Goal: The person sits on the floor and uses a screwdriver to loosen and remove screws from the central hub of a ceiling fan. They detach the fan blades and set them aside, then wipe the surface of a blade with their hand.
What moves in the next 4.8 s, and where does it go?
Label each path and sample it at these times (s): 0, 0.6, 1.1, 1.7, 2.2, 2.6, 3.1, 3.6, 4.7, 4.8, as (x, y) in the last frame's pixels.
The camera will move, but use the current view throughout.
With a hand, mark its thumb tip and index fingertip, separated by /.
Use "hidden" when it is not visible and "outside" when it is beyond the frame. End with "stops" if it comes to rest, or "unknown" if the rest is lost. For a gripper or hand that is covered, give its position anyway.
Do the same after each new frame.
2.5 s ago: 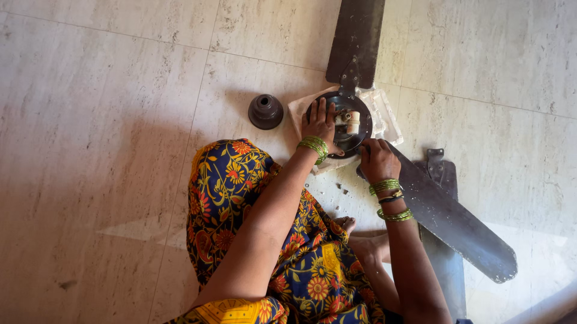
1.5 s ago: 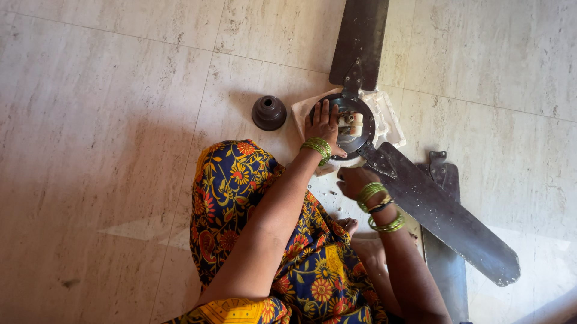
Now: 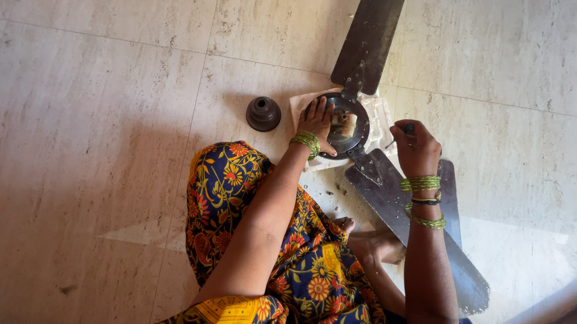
black-handled screwdriver: (400, 136) (381, 136) (379, 138) (377, 138) (374, 140) (371, 141) (376, 139) stops
right hand: (394, 129)/(400, 125) (378, 129)/(388, 129) (377, 132)/(392, 125) (377, 133)/(393, 121) (373, 137)/(381, 131) (373, 142)/(372, 136) (376, 136)/(377, 126) (386, 135)/(384, 116) (378, 140)/(382, 119) (379, 137)/(384, 118)

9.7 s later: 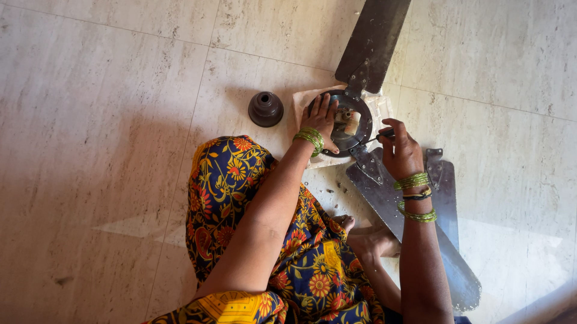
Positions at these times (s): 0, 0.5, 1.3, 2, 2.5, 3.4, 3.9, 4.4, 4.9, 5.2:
black-handled screwdriver: (378, 137) (377, 136) (373, 138) (373, 138) (373, 137) (376, 138) (376, 138) (391, 135) (375, 136) (375, 137)
right hand: (384, 136)/(386, 121) (382, 136)/(382, 122) (379, 136)/(380, 123) (377, 137)/(379, 125) (378, 138)/(380, 131) (381, 139)/(384, 127) (381, 138)/(383, 127) (395, 137)/(398, 124) (381, 138)/(382, 125) (381, 138)/(382, 125)

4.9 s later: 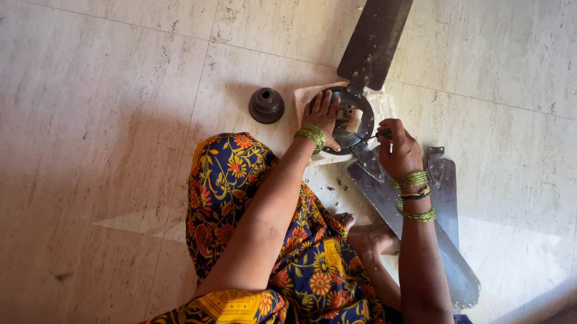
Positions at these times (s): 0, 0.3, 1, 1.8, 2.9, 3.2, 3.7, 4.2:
black-handled screwdriver: (377, 135) (377, 136) (373, 137) (389, 132) (387, 139) (386, 141) (384, 144) (389, 137)
right hand: (383, 137)/(384, 124) (383, 137)/(384, 124) (377, 139)/(377, 131) (388, 127)/(396, 124) (373, 138)/(375, 137) (374, 140)/(376, 140) (377, 140)/(378, 137) (375, 138)/(381, 133)

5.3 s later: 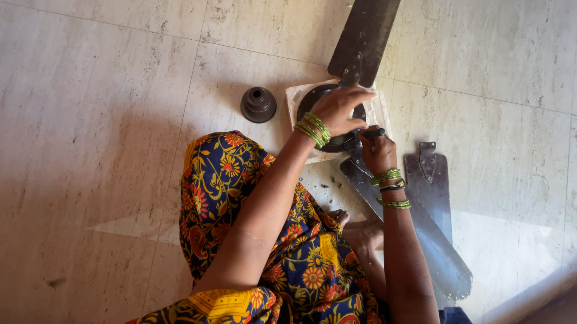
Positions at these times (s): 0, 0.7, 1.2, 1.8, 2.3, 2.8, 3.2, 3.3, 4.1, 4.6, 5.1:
left hand: (367, 125)/(376, 92) (376, 136)/(376, 127) (380, 133)/(374, 125) (374, 134)/(375, 125) (378, 137)/(373, 129) (377, 135)/(372, 128) (333, 129)/(331, 105) (321, 139)/(315, 114) (321, 148)/(320, 107) stops
right hand: (363, 136)/(366, 132) (386, 128)/(388, 122) (378, 126)/(381, 124) (379, 127)/(379, 123) (377, 127)/(379, 124) (376, 125)/(380, 124) (381, 125)/(382, 121) (382, 126)/(380, 120) (383, 122)/(384, 116) (383, 123)/(379, 116) (374, 126)/(372, 120)

